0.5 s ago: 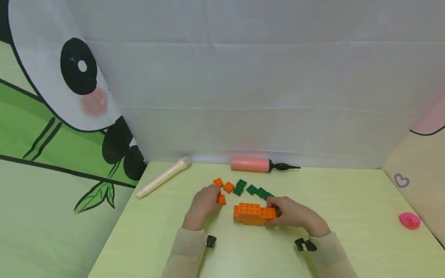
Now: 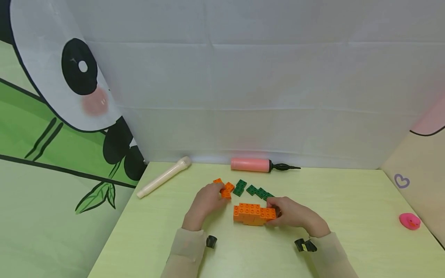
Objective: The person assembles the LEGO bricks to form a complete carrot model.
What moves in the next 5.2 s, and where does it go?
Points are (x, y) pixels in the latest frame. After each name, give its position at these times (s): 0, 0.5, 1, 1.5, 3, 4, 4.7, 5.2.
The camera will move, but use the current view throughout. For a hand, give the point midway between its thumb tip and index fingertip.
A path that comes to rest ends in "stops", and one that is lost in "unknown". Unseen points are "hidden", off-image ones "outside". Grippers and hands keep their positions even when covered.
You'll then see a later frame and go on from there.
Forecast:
small orange LEGO brick: (226, 194) (241, 185) (264, 199) (267, 208) stops
left hand: (221, 194) (237, 186) (258, 199) (260, 208) (258, 211) (256, 212) (236, 185) (227, 191)

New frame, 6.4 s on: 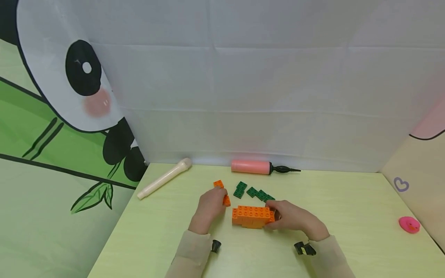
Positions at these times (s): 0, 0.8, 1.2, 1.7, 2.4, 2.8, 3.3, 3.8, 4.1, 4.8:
small orange LEGO brick: (227, 201) (229, 198) (232, 193) (242, 201) (247, 211) (247, 210) (246, 210) (247, 211) (248, 209) (249, 204)
left hand: (219, 200) (223, 198) (226, 195) (237, 201) (240, 210) (243, 212) (242, 214) (243, 213) (244, 211) (240, 194)
right hand: (259, 221) (255, 218) (256, 215) (255, 218) (255, 218) (255, 218) (255, 218) (255, 219) (255, 218) (255, 212)

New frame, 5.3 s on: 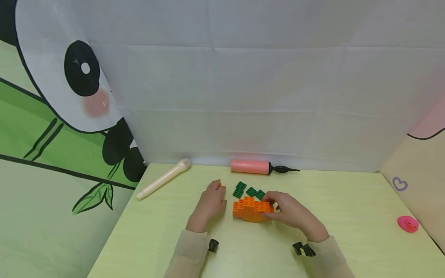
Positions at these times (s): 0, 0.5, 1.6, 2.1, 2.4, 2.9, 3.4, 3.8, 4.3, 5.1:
small orange LEGO brick: (220, 185) (222, 194) (219, 198) (222, 195) (230, 187) (252, 193) (257, 204) stops
left hand: (219, 192) (218, 192) (211, 199) (216, 195) (224, 187) (247, 194) (252, 204) stops

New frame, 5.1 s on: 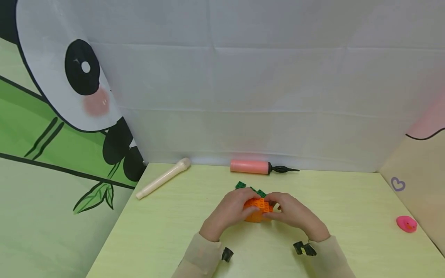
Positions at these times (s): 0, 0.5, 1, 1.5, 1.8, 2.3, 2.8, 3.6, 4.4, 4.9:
left hand: (253, 204) (253, 205) (252, 209) (247, 207) (239, 209) stops

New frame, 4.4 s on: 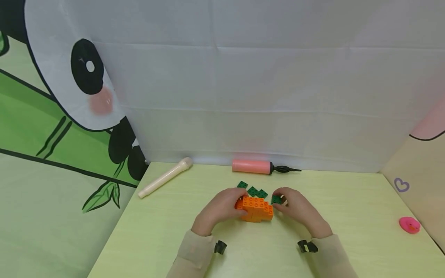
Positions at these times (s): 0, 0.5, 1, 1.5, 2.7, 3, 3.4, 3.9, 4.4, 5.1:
orange LEGO carrot body: (256, 210) (255, 212) (254, 212) (255, 212) (255, 212) (255, 210) (254, 209) (254, 209) (253, 211) (249, 219)
small orange LEGO brick: (259, 201) (259, 202) (257, 202) (257, 202) (257, 202) (257, 200) (258, 200) (259, 200) (258, 202) (255, 210)
small green LEGO brick: (277, 200) (271, 197) (266, 201) (265, 201) (265, 202) (266, 200) (267, 200) (267, 200) (267, 203) (264, 212)
small green LEGO brick: hidden hidden hidden hidden hidden hidden (241, 192) (240, 191) (229, 200) (223, 206)
right hand: (267, 201) (260, 198) (255, 203) (254, 203) (254, 205) (255, 205) (255, 205) (256, 205) (255, 207) (251, 215)

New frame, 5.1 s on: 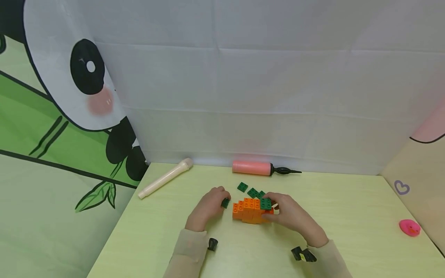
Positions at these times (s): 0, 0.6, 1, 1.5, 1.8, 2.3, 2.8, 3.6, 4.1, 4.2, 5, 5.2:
small green LEGO brick: (225, 202) (224, 202) (231, 196) (236, 202) (237, 204) (240, 205) stops
left hand: (220, 202) (221, 201) (229, 197) (235, 203) (236, 205) (238, 206) (239, 207) (239, 198) (232, 195) (233, 196) (237, 200) (237, 198)

